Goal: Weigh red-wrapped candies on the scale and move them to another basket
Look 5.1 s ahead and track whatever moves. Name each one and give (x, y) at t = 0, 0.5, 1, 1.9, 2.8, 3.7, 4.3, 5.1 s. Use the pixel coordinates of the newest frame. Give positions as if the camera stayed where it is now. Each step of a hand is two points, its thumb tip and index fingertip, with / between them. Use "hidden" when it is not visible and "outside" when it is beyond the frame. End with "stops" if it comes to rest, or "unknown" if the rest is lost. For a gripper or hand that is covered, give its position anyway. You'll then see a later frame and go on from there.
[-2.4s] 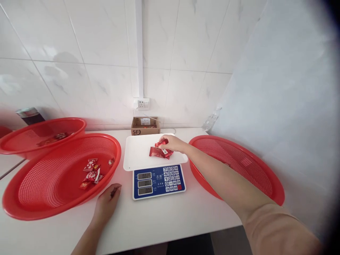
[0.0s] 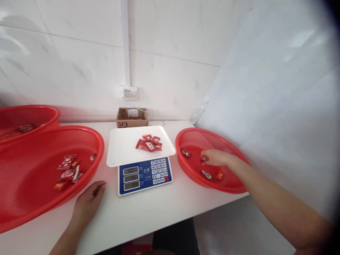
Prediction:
dark red candy with white print: (207, 175) (205, 174) (202, 152) (137, 155) stops
small red and white candy: hidden hidden hidden (156, 140) (156, 140) (156, 140) (151, 138) (188, 145)
right hand: (205, 163)/(204, 159) (206, 178)/(209, 177) (202, 155)/(201, 156) (157, 163)/(151, 159) (155, 193)/(154, 196) (148, 153)/(146, 146) (148, 139)/(151, 143) (190, 150)/(192, 147)

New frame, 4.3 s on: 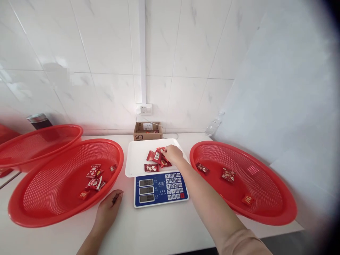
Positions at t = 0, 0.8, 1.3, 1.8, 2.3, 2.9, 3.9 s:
small red and white candy: (164, 151) (202, 160) (224, 175) (232, 174) (240, 174) (216, 177) (216, 177)
right hand: (162, 151)/(164, 155) (204, 165)/(207, 162) (224, 178)/(224, 176) (232, 177)/(229, 173) (240, 176)/(237, 170) (175, 169)/(173, 156) (166, 148)/(162, 144)

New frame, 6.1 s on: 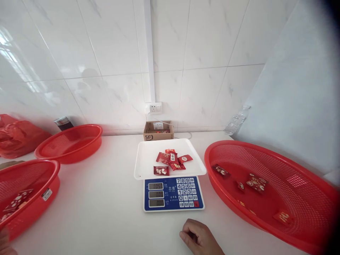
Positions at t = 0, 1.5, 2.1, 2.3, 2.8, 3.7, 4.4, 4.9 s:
red plastic basket: (70, 144) (87, 156) (94, 177) stops
dark red candy with white print: (161, 171) (161, 171) (161, 171) (161, 171) (164, 170) (110, 167) stops
bunch of red-wrapped candies: (170, 159) (170, 159) (170, 159) (170, 159) (170, 159) (170, 159) (175, 155) (146, 139)

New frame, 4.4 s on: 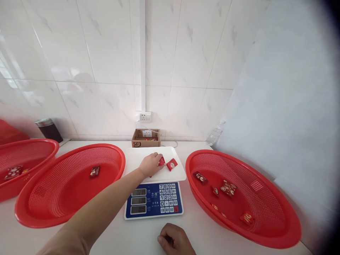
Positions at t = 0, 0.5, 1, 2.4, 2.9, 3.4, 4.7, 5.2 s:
red plastic basket: (71, 184) (71, 184) (71, 184) (81, 160) (82, 157) stops
red plastic basket: (241, 197) (241, 197) (241, 197) (241, 197) (234, 192) (225, 157) (205, 135) (224, 166)
bunch of red-wrapped candies: (160, 161) (133, 145) hidden (98, 158) stops
left hand: (165, 164)/(163, 159) (139, 145)/(136, 142) (133, 160)/(132, 156) (87, 176)/(94, 169) (97, 182)/(89, 172) (99, 184)/(99, 177) (100, 185)/(101, 181) (101, 184)/(102, 180)

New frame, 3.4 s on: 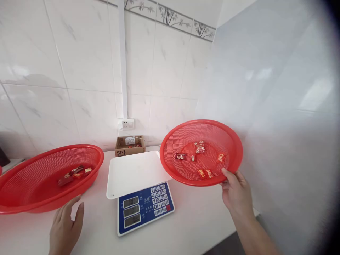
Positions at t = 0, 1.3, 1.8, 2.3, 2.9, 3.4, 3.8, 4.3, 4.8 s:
red plastic basket: (201, 152) (186, 137) (202, 159) (221, 187) stops
dark red oblong candy: (181, 156) hidden hidden hidden hidden hidden (149, 173) stops
left hand: (83, 206)/(80, 198) (82, 207)/(83, 202) (84, 206)/(84, 202) (85, 204)/(85, 199) (84, 205)/(87, 202) (84, 205)/(86, 204) (85, 204)/(87, 203) (83, 204)/(85, 204) (83, 204)/(85, 205)
right hand: (221, 168)/(225, 171) (202, 166)/(206, 173) unknown

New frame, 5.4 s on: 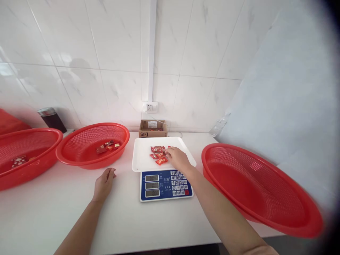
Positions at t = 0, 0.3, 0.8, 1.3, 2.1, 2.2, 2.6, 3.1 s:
red candy with gold print: (165, 154) (162, 156) (168, 147) (169, 159) hidden hidden hidden (169, 159)
right hand: (168, 155)/(164, 155) (164, 155)/(159, 156) (166, 150)/(165, 148) (172, 150)/(170, 147) (150, 155)/(150, 149) (149, 157)/(150, 152) (158, 155)/(157, 148) (170, 162)/(167, 157)

